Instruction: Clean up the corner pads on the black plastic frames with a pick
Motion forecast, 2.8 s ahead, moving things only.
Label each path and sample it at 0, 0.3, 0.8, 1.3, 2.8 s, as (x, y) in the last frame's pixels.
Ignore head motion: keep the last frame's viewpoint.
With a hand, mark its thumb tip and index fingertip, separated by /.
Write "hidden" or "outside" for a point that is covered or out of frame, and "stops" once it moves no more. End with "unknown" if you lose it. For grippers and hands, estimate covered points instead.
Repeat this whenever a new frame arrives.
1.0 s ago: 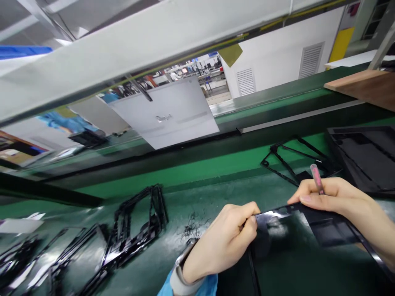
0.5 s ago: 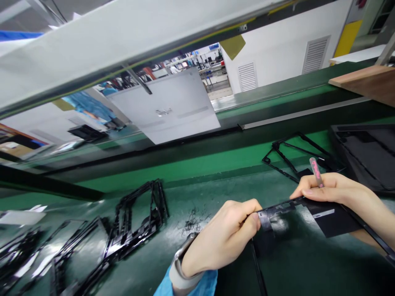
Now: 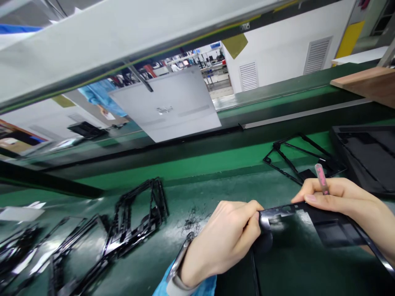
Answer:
black plastic frame: (318, 251) (312, 252) (308, 250) (302, 251) (280, 249)
pink-handled metal pick: (323, 181) (333, 196) (329, 192) (312, 194) (331, 230)
left hand: (256, 213)/(258, 230) (259, 215)/(255, 232) (256, 212)/(250, 230) (274, 220)/(262, 239) (264, 213)/(261, 234)
right hand: (300, 193)/(299, 208) (305, 202)/(298, 212) (308, 192)/(296, 212) (297, 192)/(286, 221) (283, 225)/(272, 209)

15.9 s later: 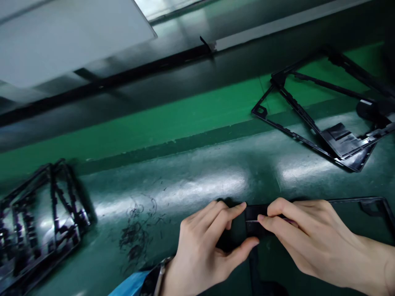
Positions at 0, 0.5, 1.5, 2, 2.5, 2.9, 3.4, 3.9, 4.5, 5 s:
black plastic frame: (316, 252) (316, 253) (316, 253) (316, 253) (316, 253) (317, 253) (316, 253) (317, 258) (305, 291) outside
pink-handled metal pick: (282, 220) (282, 220) (283, 220) (283, 220) (282, 221) (283, 223) (281, 218) (276, 200) (309, 222) (345, 241)
left hand: (254, 234)/(246, 209) (254, 236)/(246, 210) (254, 235)/(246, 211) (255, 235)/(246, 210) (255, 234)/(246, 210) (255, 235)/(247, 209) (255, 236)/(246, 210) (252, 231)/(246, 209) (248, 207)/(253, 212) (230, 219)/(249, 226)
right hand: (282, 221)/(261, 222) (282, 223)/(262, 224) (277, 225)/(263, 225) (278, 225)/(263, 225) (284, 223)/(262, 225) (285, 224)/(264, 229) (276, 224)/(265, 226) (277, 206)/(277, 206) (287, 233)/(271, 214) (310, 242)/(291, 219)

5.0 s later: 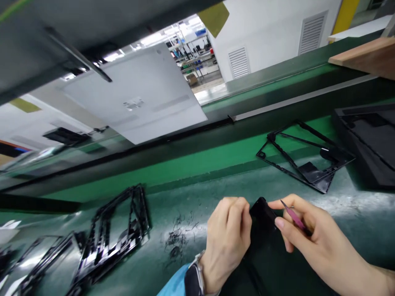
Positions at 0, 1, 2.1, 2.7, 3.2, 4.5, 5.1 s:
black plastic frame: (278, 255) (264, 256) (268, 253) (268, 248) (272, 252) (272, 261) (274, 262)
pink-handled metal pick: (295, 218) (303, 229) hidden (282, 218) (275, 230) hidden hidden
left hand: (241, 207)/(250, 210) (254, 218)/(245, 243) (255, 222)/(242, 246) (253, 215)/(249, 231) (255, 223)/(253, 235) (262, 225)/(257, 241) (263, 227)/(258, 244)
right hand: (277, 216)/(272, 212) (283, 227)/(274, 223) unknown

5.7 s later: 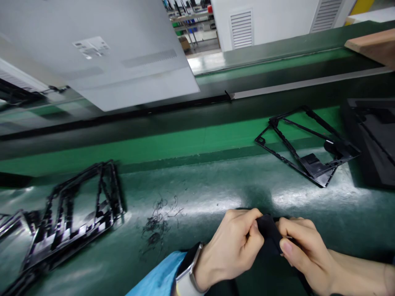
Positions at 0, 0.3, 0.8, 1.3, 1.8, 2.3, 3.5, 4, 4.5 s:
black plastic frame: (268, 259) (270, 259) (269, 262) (271, 261) (275, 258) (299, 240) (291, 231) stops
pink-handled metal pick: hidden hidden hidden hidden hidden (267, 207) (255, 215) stops
left hand: (255, 223)/(253, 238) (259, 221)/(251, 238) (263, 228)/(252, 243) (266, 225)/(255, 245) (259, 222)/(255, 231) (250, 237)/(242, 201) (251, 240)/(242, 206) stops
right hand: (282, 238)/(295, 256) (283, 242)/(296, 257) (285, 245)/(295, 261) (284, 241)/(296, 257) (282, 226)/(290, 241) (272, 206)/(270, 214) (265, 212)/(254, 219) (266, 214)/(256, 222) (264, 213)/(257, 223)

